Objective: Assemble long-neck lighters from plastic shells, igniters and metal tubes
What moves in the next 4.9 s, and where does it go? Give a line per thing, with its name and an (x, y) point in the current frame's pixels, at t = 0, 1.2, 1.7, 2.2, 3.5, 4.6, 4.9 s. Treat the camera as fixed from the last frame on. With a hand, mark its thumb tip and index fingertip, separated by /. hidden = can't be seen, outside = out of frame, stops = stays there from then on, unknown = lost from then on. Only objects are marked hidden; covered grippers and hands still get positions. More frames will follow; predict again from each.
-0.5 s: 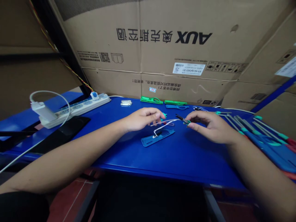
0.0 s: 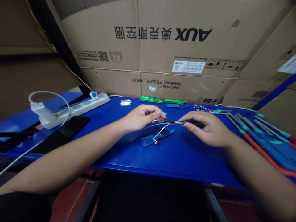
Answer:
metal lighter tube with wired igniter: (178, 123) (189, 103) (190, 103) (187, 105) (185, 119) (177, 133) (176, 132)
left hand: (165, 114)/(165, 118) (167, 126)/(167, 117) (165, 115)/(162, 119) (161, 107)/(159, 113) (163, 118)/(158, 122) (171, 137)/(174, 131) (172, 133)/(174, 131)
right hand: (185, 125)/(179, 122) (195, 110)/(191, 107) (194, 110)/(190, 107) (192, 111)/(189, 108) (189, 118)/(181, 116) (181, 137)/(180, 135) (179, 134)/(176, 135)

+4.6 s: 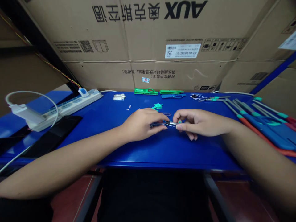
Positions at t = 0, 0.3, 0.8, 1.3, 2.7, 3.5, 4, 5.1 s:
metal lighter tube with wired igniter: (172, 124) (171, 123) (170, 121) (174, 113) (174, 109) (173, 113) (173, 115) (172, 122)
left hand: (167, 129)/(169, 123) (167, 125)/(169, 123) (166, 123)/(166, 125) (158, 107)/(157, 109) (157, 110)/(165, 105) (158, 113)/(165, 110) (159, 116)/(166, 114) (168, 129)/(171, 115)
right hand: (176, 128)/(175, 125) (174, 125)/(172, 126) (174, 123)/(169, 122) (177, 116)/(173, 115) (178, 109)/(175, 113) (175, 114)/(171, 118) (174, 116)/(172, 121) (172, 122)/(174, 127)

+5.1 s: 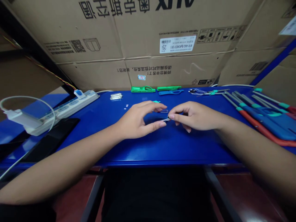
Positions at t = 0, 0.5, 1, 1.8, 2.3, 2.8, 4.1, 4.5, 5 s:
left hand: (165, 126)/(168, 111) (161, 119)/(164, 115) (162, 118)/(163, 117) (165, 120)/(166, 117) (165, 120)/(166, 117) (163, 118)/(164, 116) (165, 119)/(160, 113) (165, 114)/(160, 114) (157, 101)/(162, 109)
right hand: (169, 118)/(172, 124) (170, 115)/(173, 122) (170, 124)/(169, 119) (173, 118)/(170, 116) (174, 118)/(168, 119) (172, 116)/(164, 114) (170, 119)/(166, 115) (170, 118)/(163, 115) (171, 116)/(166, 116)

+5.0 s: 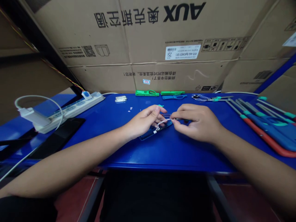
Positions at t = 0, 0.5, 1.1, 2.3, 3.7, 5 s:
metal lighter tube with wired igniter: (174, 118) (181, 111) (175, 113) (175, 115) (169, 131) (169, 135)
left hand: (162, 106)/(166, 113) (160, 140)/(162, 111) (163, 124)/(164, 125) (150, 99)/(159, 115) (155, 125)/(157, 127) (154, 130)/(158, 135)
right hand: (175, 120)/(170, 120) (182, 112)/(178, 113) (177, 116)/(173, 115) (173, 120)/(167, 114) (172, 132)/(168, 133) (169, 136)/(167, 138)

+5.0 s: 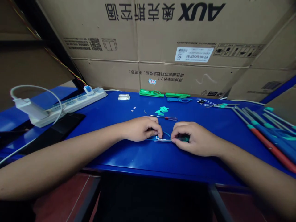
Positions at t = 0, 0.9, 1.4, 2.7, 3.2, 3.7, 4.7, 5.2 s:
left hand: (159, 133)/(163, 138) (156, 132)/(159, 140) (155, 132)/(159, 139) (155, 145)/(158, 144) (156, 144)/(160, 143) (157, 144)/(160, 143) (157, 144)/(172, 140) (158, 145)/(172, 142)
right hand: (175, 141)/(172, 143) (173, 148)/(168, 147) (170, 141)/(168, 143) (171, 142)/(168, 145) (176, 141)/(172, 142) (179, 139)/(173, 139) (175, 137)/(171, 141) (175, 138)/(173, 141)

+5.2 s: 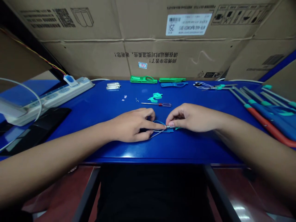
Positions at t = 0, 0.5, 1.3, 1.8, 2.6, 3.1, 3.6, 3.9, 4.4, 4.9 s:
metal lighter tube with wired igniter: (169, 126) (169, 128) (171, 129) (169, 129) (167, 130) (162, 131) (162, 131) (162, 130) (163, 130) (170, 127)
left hand: (151, 133)/(166, 129) (153, 134)/(167, 130) (154, 134)/(160, 127) (152, 136)/(158, 131) (150, 133)/(154, 134) (151, 132)/(154, 133) (145, 136)/(153, 136) (146, 140)/(152, 136) (150, 138)/(154, 134) (151, 134)/(153, 134)
right hand: (169, 125)/(167, 128) (170, 126)/(167, 129) (173, 128)/(173, 131) (171, 130)/(165, 131) (169, 132)/(165, 132) (165, 134)/(160, 135) (165, 133)/(161, 135) (165, 132)/(161, 135) (164, 130)/(161, 132) (172, 130)/(165, 128)

